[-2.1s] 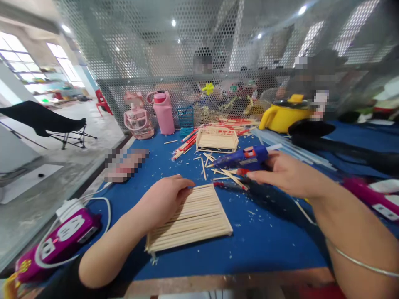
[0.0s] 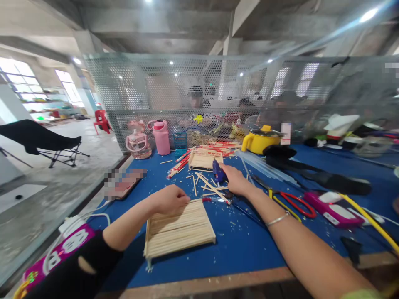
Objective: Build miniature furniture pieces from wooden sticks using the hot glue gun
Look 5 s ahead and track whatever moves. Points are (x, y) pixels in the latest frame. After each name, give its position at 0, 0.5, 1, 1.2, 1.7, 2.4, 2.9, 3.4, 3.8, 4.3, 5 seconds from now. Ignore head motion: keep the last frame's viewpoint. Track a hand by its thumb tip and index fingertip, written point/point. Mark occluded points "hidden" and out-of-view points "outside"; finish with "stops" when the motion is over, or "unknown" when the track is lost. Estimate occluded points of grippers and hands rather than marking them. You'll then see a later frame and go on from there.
flat wooden stick panel with frame: (180, 228) (180, 229) (198, 179) (204, 190) (204, 197) (203, 199) (203, 201) (204, 198) (205, 200) (204, 199) (202, 203)
left hand: (191, 199)/(184, 210) (199, 204)/(188, 209) (183, 168)/(186, 169) (189, 175)/(192, 175) (190, 181)/(195, 177) (190, 184)/(197, 181) (191, 184)/(197, 179) (190, 182)/(195, 177) (191, 182)/(196, 178) (191, 182)/(197, 179) (189, 180)/(193, 178)
right hand: (231, 181)/(219, 164) (232, 173)/(228, 164) (205, 181)/(207, 176) (205, 181)/(206, 172) (206, 189)/(202, 178) (206, 192)/(205, 180) (206, 193)/(204, 181) (206, 190)/(207, 176) (203, 194)/(202, 179) (202, 193)/(199, 179) (203, 192)/(198, 180)

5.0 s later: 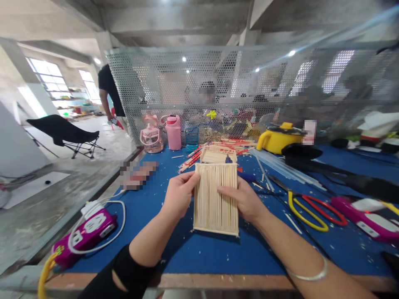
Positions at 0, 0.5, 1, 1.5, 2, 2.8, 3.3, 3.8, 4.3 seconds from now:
flat wooden stick panel with frame: (216, 199) (219, 199) (217, 198) (216, 202) (208, 205) (198, 200) (196, 200) stops
left hand: (203, 174)/(207, 173) (202, 170)/(206, 180) (200, 170)/(201, 172) (200, 171)/(201, 174) (195, 179)/(195, 183) (190, 179)/(192, 181) (185, 178)/(183, 182) (179, 228)/(174, 209) (182, 225)/(181, 218)
right hand: (218, 187)/(213, 175) (220, 188)/(213, 177) (218, 191)/(214, 176) (218, 191)/(212, 178) (213, 188)/(208, 192) (216, 233)/(218, 242) (244, 237)/(252, 254) (218, 224)/(214, 210) (216, 218)/(213, 217)

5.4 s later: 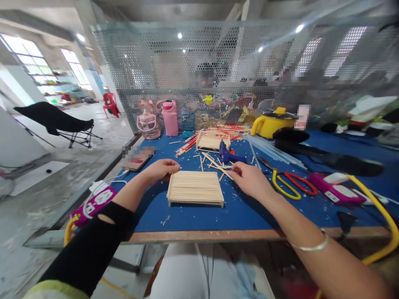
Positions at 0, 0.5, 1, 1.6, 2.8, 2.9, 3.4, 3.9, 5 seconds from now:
long wooden stick: (219, 168) (217, 166) (198, 169) (195, 170) (194, 172) (199, 172) (209, 172) (213, 163) (242, 231)
blue-handled cutting pliers: (247, 187) (247, 187) (247, 187) (247, 187) (247, 187) (247, 187) (247, 187) (247, 187) (267, 186)
left hand: (183, 168)/(178, 169) (178, 167)/(177, 165) (174, 164)/(175, 168) (177, 166)/(176, 170) (180, 163)/(178, 160) (193, 165)/(193, 163) (211, 173)/(211, 177) (212, 168)/(208, 177) (235, 241)/(240, 249)
right hand: (229, 173)/(234, 178) (230, 167)/(228, 171) (222, 172)/(219, 173) (218, 172)/(213, 174) (218, 174)/(211, 174) (218, 175)/(210, 174) (217, 175)/(210, 173) (261, 174)/(259, 178) (291, 202)/(289, 225)

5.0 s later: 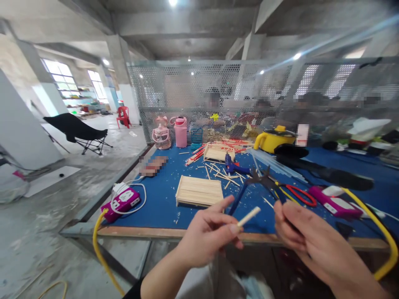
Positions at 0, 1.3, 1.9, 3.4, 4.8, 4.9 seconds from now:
long wooden stick: (244, 220) (231, 196) (231, 200) hidden (203, 177) (202, 175)
blue-handled cutting pliers: (264, 188) (244, 213) (242, 214) (267, 192) hidden hidden
left hand: (239, 226)/(243, 236) (230, 199)/(233, 206) (229, 205)/(233, 211) (223, 206)/(221, 220) (181, 166)/(176, 171) (182, 167)/(176, 173)
right hand: (281, 199)/(282, 220) (260, 236)/(235, 201) (261, 238)/(239, 203) (270, 223)/(249, 205) (220, 176)/(218, 179) (219, 176)/(217, 179)

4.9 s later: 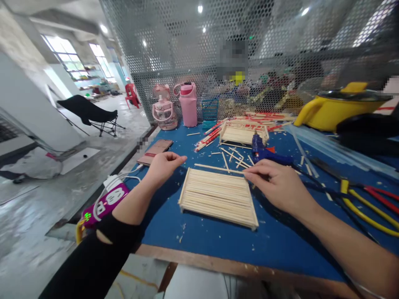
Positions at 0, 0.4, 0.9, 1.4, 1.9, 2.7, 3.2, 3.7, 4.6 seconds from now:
blue hot glue gun: (263, 152) (263, 152) (263, 152) (263, 152) (263, 152) (263, 152) (264, 153) (292, 130) (281, 157)
long wooden stick: (219, 169) (213, 171) (217, 172) (217, 173) (216, 174) (228, 174) (230, 175) (191, 128) (182, 159)
left hand: (188, 156)/(181, 164) (189, 155)/(187, 163) (198, 168)/(196, 172) (198, 169)/(195, 172) (196, 173)/(193, 175) (220, 173)/(220, 170) (220, 175)/(221, 179) (191, 141)/(191, 148) (192, 167)/(185, 180)
right hand: (246, 173)/(243, 176) (242, 176)/(238, 178) (244, 174)/(237, 175) (245, 177)/(241, 178) (245, 175)/(240, 178) (245, 176)/(239, 180) (280, 163)/(271, 149) (284, 141)/(288, 147) (285, 166)/(292, 173)

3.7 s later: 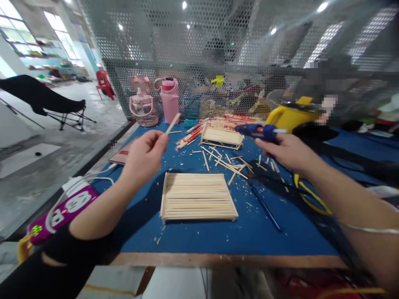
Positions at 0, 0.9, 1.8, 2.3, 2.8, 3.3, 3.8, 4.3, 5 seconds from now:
blue hot glue gun: (261, 133) (251, 156) (216, 148) (192, 153) (190, 153) (212, 152) (275, 142) (265, 136) (266, 139)
long wooden stick: (171, 126) (162, 158) (158, 156) (156, 154) (157, 153) (157, 152) (165, 152) (166, 151) (216, 167)
miniature wooden stick bed with rails: (222, 136) (222, 136) (222, 136) (222, 136) (222, 136) (222, 136) (222, 136) (248, 137) (246, 137)
left hand: (171, 140)/(171, 147) (172, 167)/(165, 180) (163, 163)/(162, 172) (158, 159)/(159, 169) (158, 160)/(157, 173) (158, 157)/(158, 170) (164, 158)/(163, 164) (165, 157)/(165, 163) (202, 165)/(215, 155)
right hand: (254, 143)/(257, 147) (254, 164)/(259, 170) (217, 155)/(220, 161) (190, 160)/(198, 164) (190, 159)/(188, 159) (211, 161)/(208, 156) (280, 152)/(277, 137) (265, 141)/(263, 135) (239, 167)/(225, 163)

